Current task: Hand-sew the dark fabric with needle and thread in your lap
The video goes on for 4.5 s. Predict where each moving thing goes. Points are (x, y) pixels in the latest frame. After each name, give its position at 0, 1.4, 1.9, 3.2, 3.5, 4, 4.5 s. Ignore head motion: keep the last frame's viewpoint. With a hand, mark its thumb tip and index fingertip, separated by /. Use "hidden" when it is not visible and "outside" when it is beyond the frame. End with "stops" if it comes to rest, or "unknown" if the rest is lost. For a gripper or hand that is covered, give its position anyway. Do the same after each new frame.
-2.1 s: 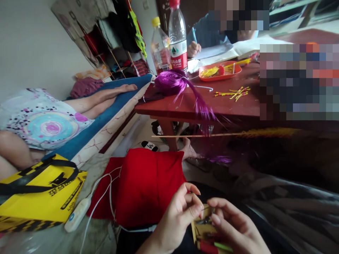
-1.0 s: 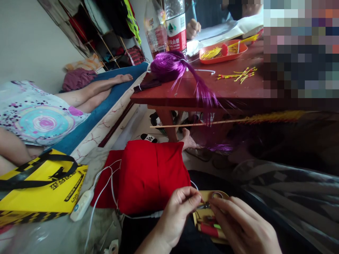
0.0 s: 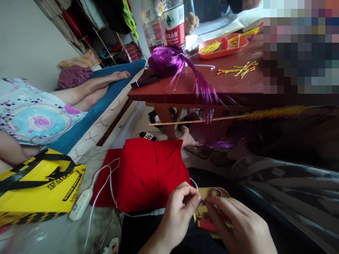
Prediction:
right hand: (212, 205)/(207, 207) (203, 204)/(207, 214) (213, 204)/(210, 204) (211, 205)/(209, 202) (208, 204)/(207, 203) (212, 202)/(210, 201) (212, 202)/(208, 203)

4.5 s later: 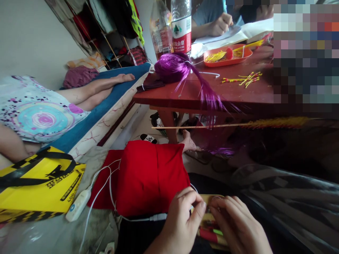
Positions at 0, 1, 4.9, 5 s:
left hand: (204, 200)/(206, 213) (205, 199)/(207, 212) (197, 200)/(198, 205) (194, 192)/(195, 203)

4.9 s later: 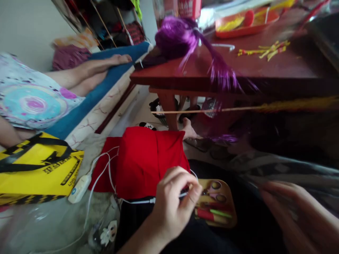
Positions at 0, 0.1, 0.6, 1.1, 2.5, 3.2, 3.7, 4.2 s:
thin needle-like wire with dark thread: hidden (198, 179) (193, 169) (193, 173) (200, 176) (201, 178) (201, 175) (200, 174)
left hand: (201, 187)/(201, 192) (198, 180)/(199, 190) (200, 184)/(196, 201) (198, 186)/(192, 204) (207, 188)/(210, 201) (206, 191)/(209, 202) (206, 188)/(208, 200) (206, 189)/(208, 199)

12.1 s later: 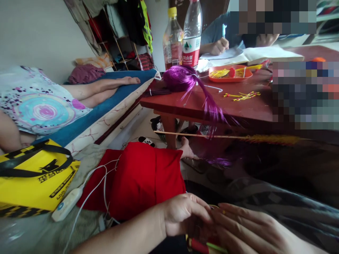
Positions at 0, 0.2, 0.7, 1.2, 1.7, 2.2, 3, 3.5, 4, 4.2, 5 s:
thin needle-like wire with dark thread: hidden hidden (209, 199) (212, 186) (208, 186) hidden hidden hidden hidden hidden hidden
left hand: (210, 223)/(215, 222) (209, 210)/(210, 210) (207, 202)/(208, 204) (206, 203)/(208, 212) (208, 192)/(208, 194) (213, 196)/(213, 202) (205, 194)/(212, 204) (210, 198)/(217, 205) (217, 194)/(214, 199) (211, 198)/(218, 207) (215, 201)/(221, 212)
right hand: outside/(215, 230) (222, 212)/(212, 213) (218, 201)/(210, 204) (208, 186)/(210, 194) (224, 199)/(207, 196) (214, 192)/(209, 199) (212, 183)/(206, 190) (212, 180)/(209, 187) (231, 201)/(216, 202) (214, 180)/(215, 193) (218, 187)/(218, 199)

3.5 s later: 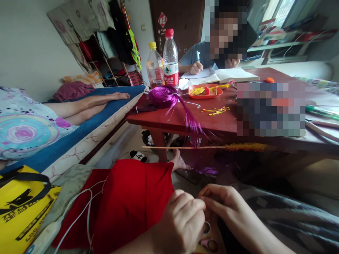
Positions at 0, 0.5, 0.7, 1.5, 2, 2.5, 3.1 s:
left hand: (199, 215)/(207, 222) (205, 211)/(203, 216) (200, 216)/(207, 225) (203, 219)/(210, 230) (209, 217)/(204, 219) (203, 224)/(211, 238) (205, 222)/(212, 236)
right hand: (200, 196)/(198, 204) (216, 217)/(205, 219) (200, 196)/(204, 209) (204, 203)/(206, 216) (230, 241)/(207, 232) (204, 197)/(206, 210) (204, 203)/(207, 218)

